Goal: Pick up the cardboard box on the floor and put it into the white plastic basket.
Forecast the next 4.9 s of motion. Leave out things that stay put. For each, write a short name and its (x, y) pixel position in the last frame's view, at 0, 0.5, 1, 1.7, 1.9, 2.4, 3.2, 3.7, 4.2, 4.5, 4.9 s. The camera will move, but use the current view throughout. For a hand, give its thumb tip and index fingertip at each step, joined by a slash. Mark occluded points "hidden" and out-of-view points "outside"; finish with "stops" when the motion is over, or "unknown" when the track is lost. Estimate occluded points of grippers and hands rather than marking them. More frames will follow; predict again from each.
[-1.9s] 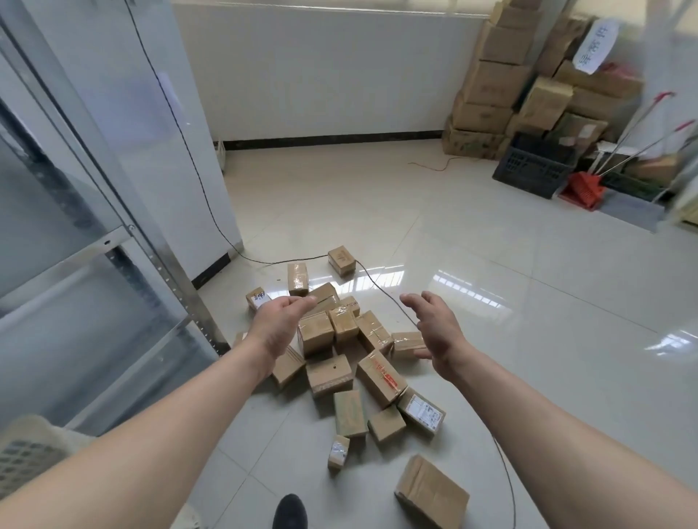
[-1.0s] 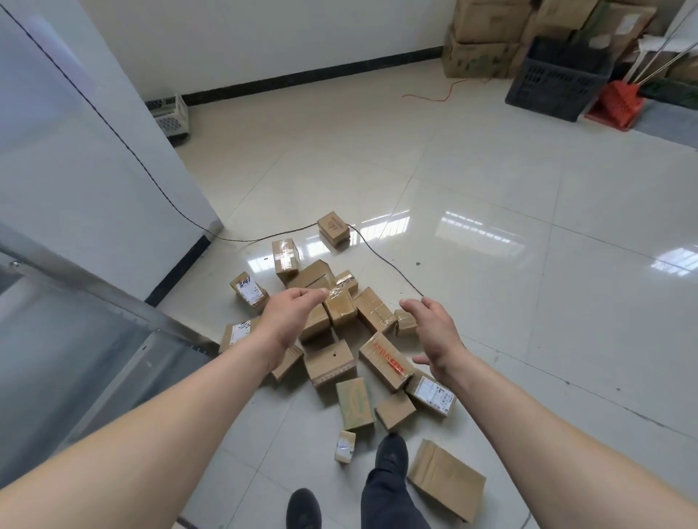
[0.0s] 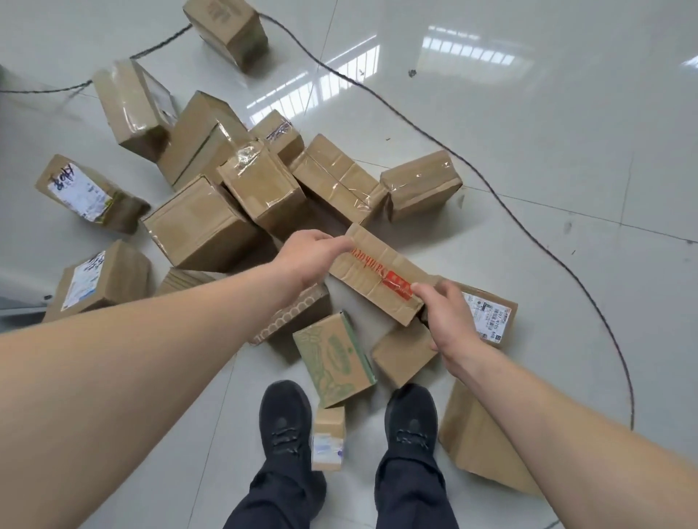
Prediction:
cardboard box with red print: (377, 275) (373, 286) (377, 327) (349, 305) (288, 290) hidden hidden hidden hidden outside outside
left hand: (354, 236)/(344, 242) (354, 232)/(344, 242) (346, 266)/(343, 291) (267, 226)/(290, 263) (66, 165)/(192, 248) unknown
right hand: (412, 285)/(419, 285) (414, 275)/(416, 286) (417, 345)/(415, 333) (408, 275)/(406, 296) (396, 202)/(383, 258) unknown

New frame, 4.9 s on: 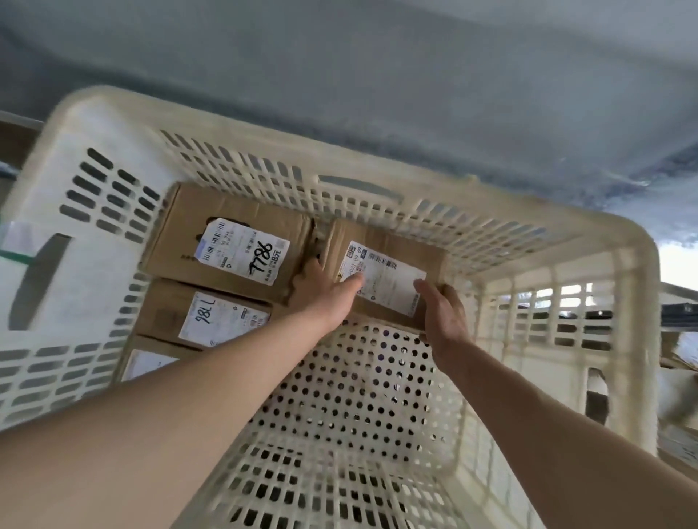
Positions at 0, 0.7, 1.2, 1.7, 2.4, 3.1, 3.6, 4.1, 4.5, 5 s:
cardboard box with red print: (384, 275) (366, 277) (369, 285) stops
left hand: (362, 275)/(313, 258) (354, 318)/(334, 281) (377, 256)/(355, 272) unknown
right hand: (414, 285)/(419, 293) (389, 305)/(399, 283) (429, 279)/(470, 259) unknown

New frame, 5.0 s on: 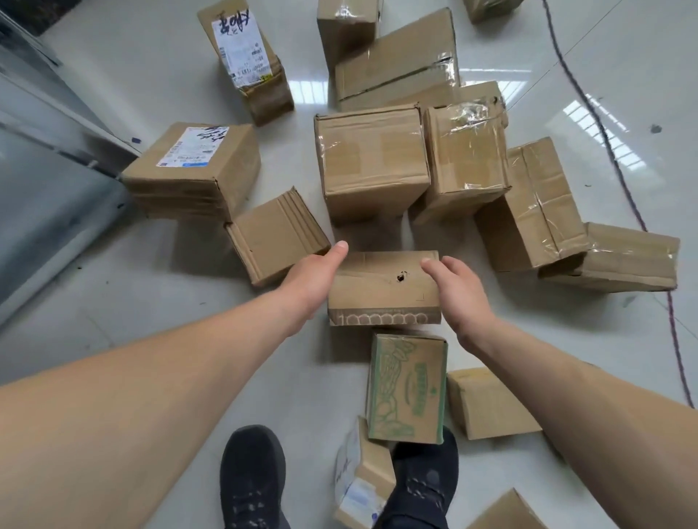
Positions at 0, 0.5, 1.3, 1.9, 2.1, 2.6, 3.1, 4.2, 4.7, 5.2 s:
small worn cardboard box with circle pattern: (384, 288) (402, 271) (399, 282) (410, 281) (410, 283) hidden hidden outside outside outside
left hand: (344, 237)/(329, 255) (348, 226)/(352, 251) (345, 235)/(350, 255) (338, 218)/(377, 249) (248, 154)/(345, 220) unknown
right hand: (418, 252)/(433, 256) (466, 245)/(464, 258) (456, 262)/(450, 276) (491, 244)/(454, 263) (588, 209)/(493, 251) unknown

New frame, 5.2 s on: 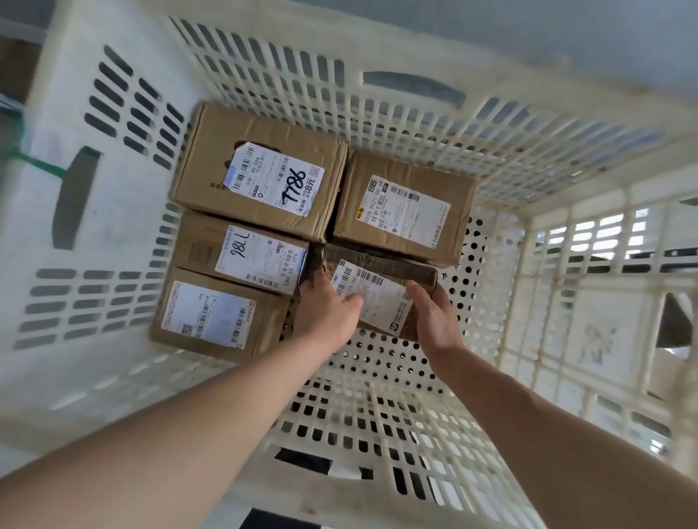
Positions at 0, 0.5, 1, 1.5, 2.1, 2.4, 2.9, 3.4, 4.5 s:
left hand: (355, 291)/(318, 262) (354, 297)/(318, 259) (383, 296)/(332, 255) unknown
right hand: (403, 283)/(405, 281) (404, 274)/(406, 273) (485, 270)/(493, 263) unknown

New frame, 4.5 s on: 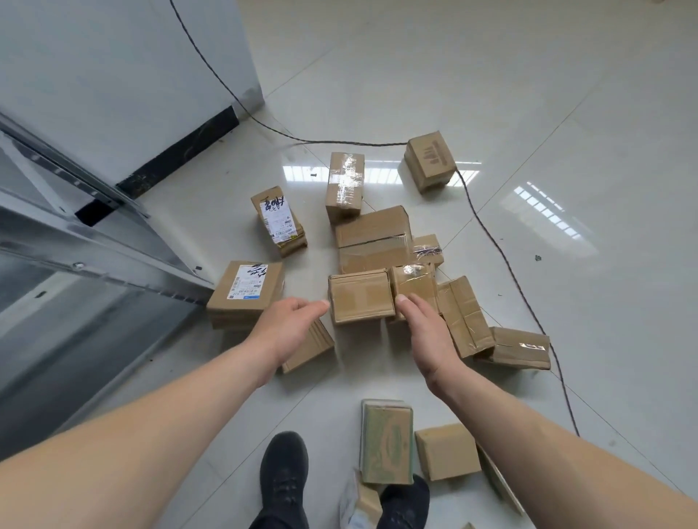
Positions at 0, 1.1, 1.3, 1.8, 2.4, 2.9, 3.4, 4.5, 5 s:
taped cardboard box with handwritten label: (362, 297) (375, 348) (378, 353) (390, 354) (390, 363) (386, 384) (383, 380) (386, 370) (373, 374)
left hand: (326, 297)/(322, 306) (375, 372)/(372, 368) (354, 334)/(344, 312) (357, 316)/(351, 335) (354, 335)/(359, 349) (348, 382)/(356, 374) (360, 338)/(357, 348) (354, 329)/(368, 347) (257, 334)/(316, 352)
right hand: (399, 292)/(406, 287) (413, 351)/(427, 353) (418, 353)/(424, 361) (432, 365)/(431, 371) (439, 355)/(424, 363) (429, 376)/(425, 378) (414, 383)/(423, 369) (435, 352)/(418, 361) (476, 354)/(436, 383)

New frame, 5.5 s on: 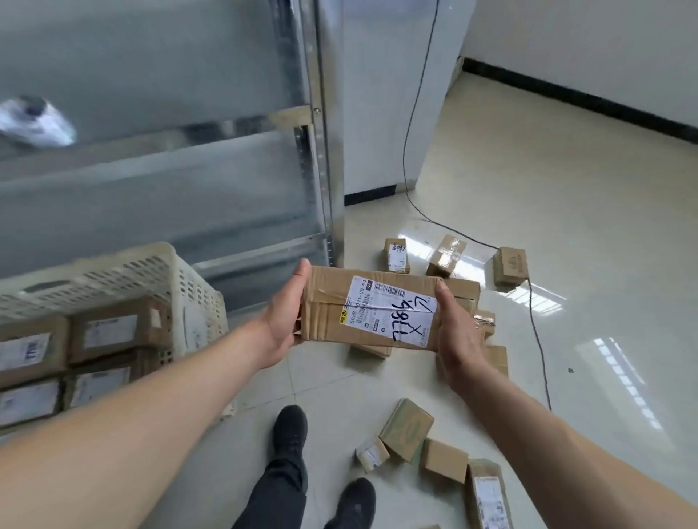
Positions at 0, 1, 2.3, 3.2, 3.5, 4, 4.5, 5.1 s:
taped cardboard box with handwritten label: (372, 309) outside (65, 425) (88, 417) (81, 406) (87, 428) (87, 434) (78, 437)
left hand: (305, 260)/(342, 289) outside (12, 401)/(41, 414) (42, 406)/(52, 409) (29, 392)/(43, 402) (45, 428)/(49, 430) (44, 436)/(49, 438) (37, 437)/(36, 439)
right hand: (436, 283)/(413, 299) (53, 322)/(63, 344) (96, 390)/(114, 407) (123, 375)/(122, 395) (113, 361)/(125, 388) (119, 396)/(111, 407) (118, 407)/(117, 416) (107, 411)/(111, 420)

